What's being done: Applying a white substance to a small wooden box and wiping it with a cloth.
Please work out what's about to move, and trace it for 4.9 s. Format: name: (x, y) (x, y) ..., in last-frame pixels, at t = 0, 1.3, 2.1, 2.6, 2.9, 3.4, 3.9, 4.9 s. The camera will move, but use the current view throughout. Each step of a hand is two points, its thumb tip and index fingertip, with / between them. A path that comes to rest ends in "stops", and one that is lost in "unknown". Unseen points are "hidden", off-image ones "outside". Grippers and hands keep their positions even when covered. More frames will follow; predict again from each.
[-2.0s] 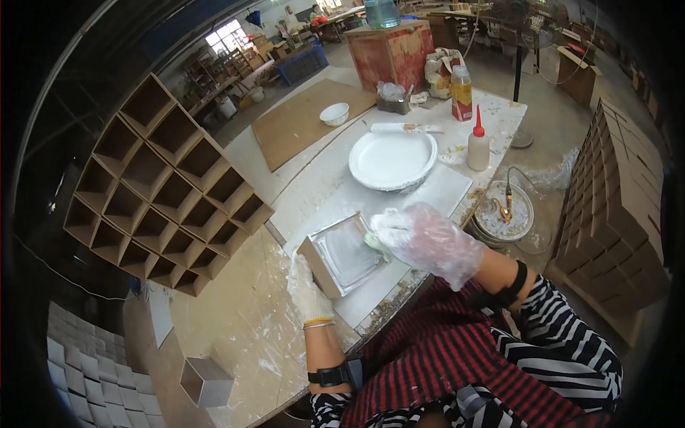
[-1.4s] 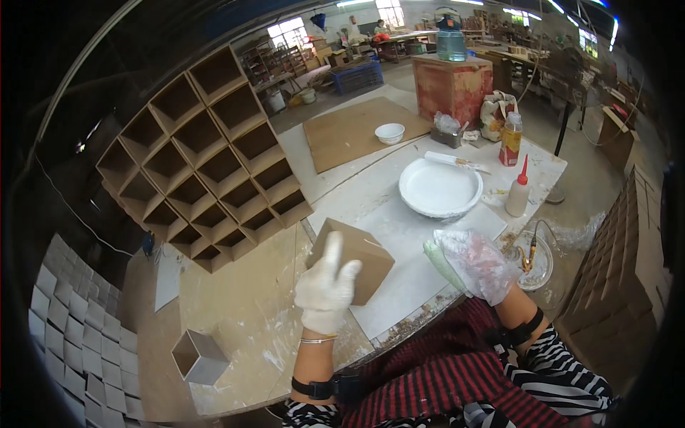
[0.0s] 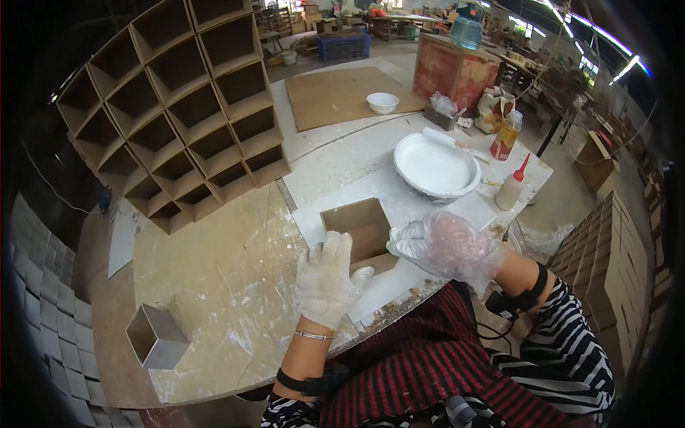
small open wooden box: (360, 234) hidden (352, 236) (357, 227) (359, 223) (360, 217) (360, 224) (362, 239)
light green cloth: (394, 242) hidden (295, 207) hidden hidden hidden (441, 215) (453, 167)
left hand: (364, 271)/(345, 236) (396, 273)/(393, 256) (399, 257)/(401, 235) (398, 256)/(400, 233) (397, 255)/(401, 233) (374, 255)/(362, 222) (373, 254)/(365, 238) (387, 269)/(375, 260)
right hand: (401, 252)/(399, 239) (356, 260)/(353, 256) (316, 193)/(313, 192) (353, 180)/(354, 178) (391, 174)/(390, 171) (402, 254)/(385, 240) (444, 208)/(437, 190) (449, 157)/(437, 156)

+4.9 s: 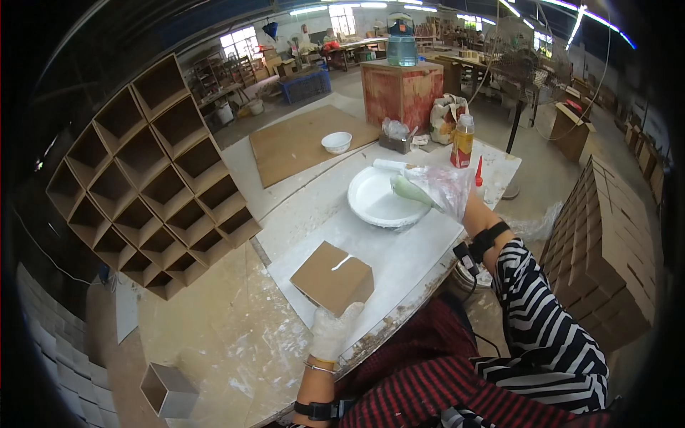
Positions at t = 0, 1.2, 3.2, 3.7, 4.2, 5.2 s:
small open wooden box: (333, 278) (325, 279) (326, 269) (325, 264) (305, 285) (339, 290)
light green cloth: (411, 190) (352, 287) (352, 256) (322, 298) (356, 241) (333, 238)
left hand: (361, 303)/(350, 295) (361, 301)/(355, 288) (348, 270)/(343, 253) (346, 286)/(340, 281) (286, 294)/(302, 273) (298, 289)/(314, 273)
right hand: (404, 182)/(394, 183) (366, 303)/(350, 297) (366, 274)/(355, 260) (347, 315)/(322, 311) (372, 260)/(350, 251) (350, 259)/(333, 255)

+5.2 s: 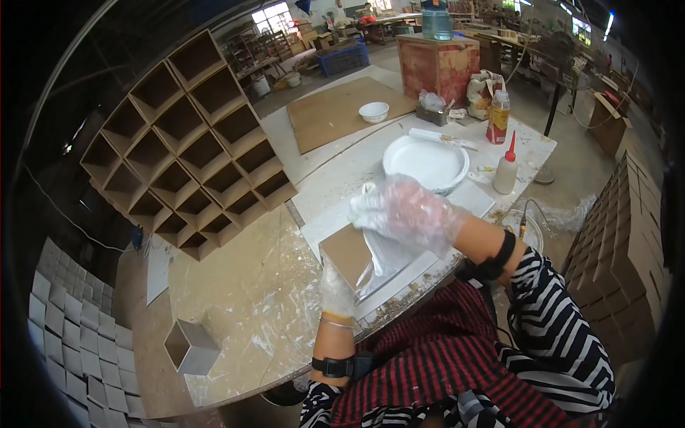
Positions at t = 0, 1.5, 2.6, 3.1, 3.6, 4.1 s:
small open wooden box: (366, 255) (371, 274) (347, 265) (353, 245) (348, 278) (359, 269)
light green cloth: (363, 200) (328, 230) (345, 218) (339, 282) (345, 267) (379, 206)
left hand: (326, 251)/(343, 237) (340, 258)/(352, 254) (301, 248)/(332, 232) (319, 259)/(338, 244) (329, 264)/(334, 247) (315, 263)/(332, 250)
right hand: (378, 222)/(362, 216) (348, 246)/(327, 244) (371, 232)/(342, 235) (374, 280)/(351, 279) (369, 264)/(343, 270) (378, 197)/(368, 185)

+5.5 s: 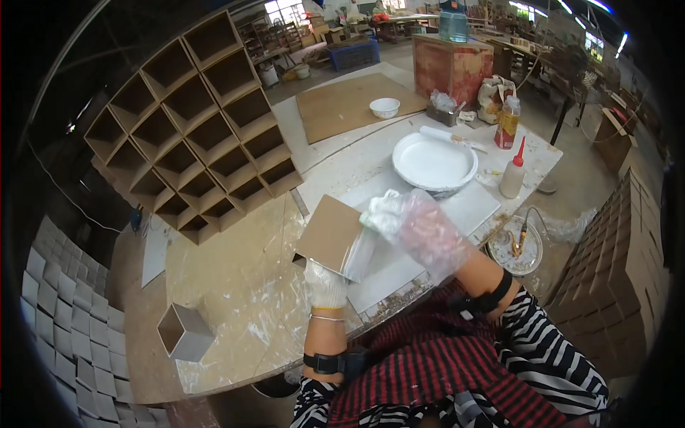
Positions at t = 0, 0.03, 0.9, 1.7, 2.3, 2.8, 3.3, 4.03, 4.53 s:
small open wooden box: (336, 238) (338, 237) (358, 254) (362, 288) (358, 295) (356, 273) (360, 265) (351, 265) (355, 279)
light green cloth: (372, 218) (374, 216) (338, 198) (312, 262) (319, 249) (325, 238) (332, 212) (342, 262) (334, 252)
left hand: (314, 243)/(328, 226) (316, 243)/(331, 227) (323, 249)/(335, 237) (353, 254)/(353, 245) (320, 242)/(343, 230) (316, 249)/(340, 237) (324, 240)/(345, 228) (322, 240)/(346, 231) (308, 236)/(341, 218)
right hand: (384, 237)/(366, 229) (390, 224)/(373, 216) (354, 228)/(342, 225) (347, 276)/(319, 263) (341, 275)/(323, 262) (359, 253)/(334, 254) (355, 249)/(329, 244) (373, 269)/(346, 270) (362, 273)/(338, 263)

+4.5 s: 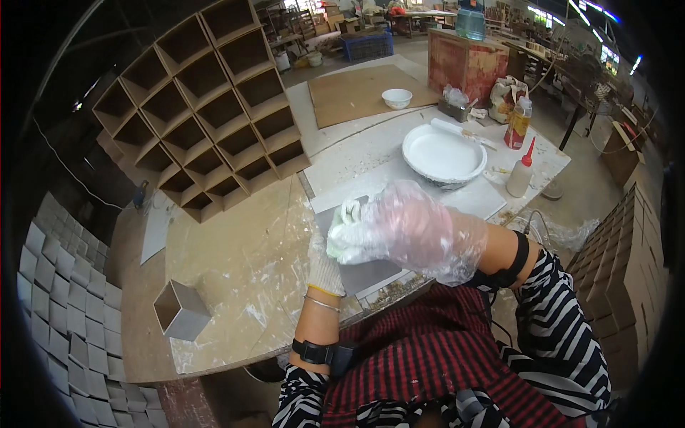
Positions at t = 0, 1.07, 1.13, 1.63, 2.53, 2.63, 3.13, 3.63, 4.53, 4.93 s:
small open wooden box: (359, 262) (353, 227) (369, 275) (361, 261) (331, 226) (328, 223) (346, 209) (348, 193) stops
light green cloth: (341, 230) (339, 257) (337, 243) (356, 242) (413, 211) (411, 216) (412, 219) (403, 218) (394, 248) (399, 252)
left hand: (314, 217)/(348, 201) (334, 244)/(342, 228) (340, 246)/(346, 229) (336, 242)/(350, 230) (303, 227)/(316, 212) (300, 232)/(311, 217) (293, 212)/(318, 200) (355, 270)/(341, 238) (373, 255)/(366, 235) (394, 260)/(371, 228)
right hand: (368, 253)/(345, 241) (372, 271)/(341, 266) (370, 257)/(338, 255) (381, 258)/(357, 256) (422, 197)/(422, 179) (420, 203)/(420, 186) (425, 218)/(426, 190) (418, 226)/(418, 206) (405, 250)/(405, 224) (405, 247)/(400, 238)

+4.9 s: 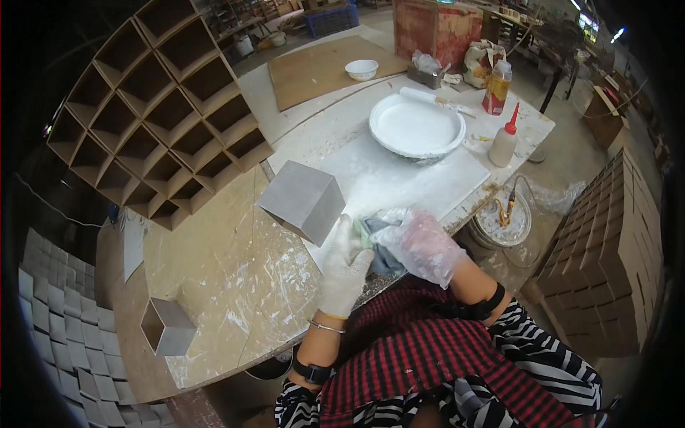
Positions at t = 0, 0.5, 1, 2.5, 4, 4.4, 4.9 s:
light green cloth: (376, 242) (388, 226) (385, 215) (385, 221) (384, 186) (380, 208) (373, 223)
left hand: (371, 251)/(342, 217) (342, 221)/(326, 189) (363, 234)/(339, 205) (370, 238)/(361, 214) (340, 197)/(332, 160) (342, 189)/(341, 166) (349, 195)/(349, 183)
right hand: (381, 239)/(375, 226) (400, 189)/(394, 175) (398, 216)/(410, 189) (411, 236)/(403, 203) (421, 152)/(409, 135) (428, 163)/(419, 151) (382, 234)/(378, 209)

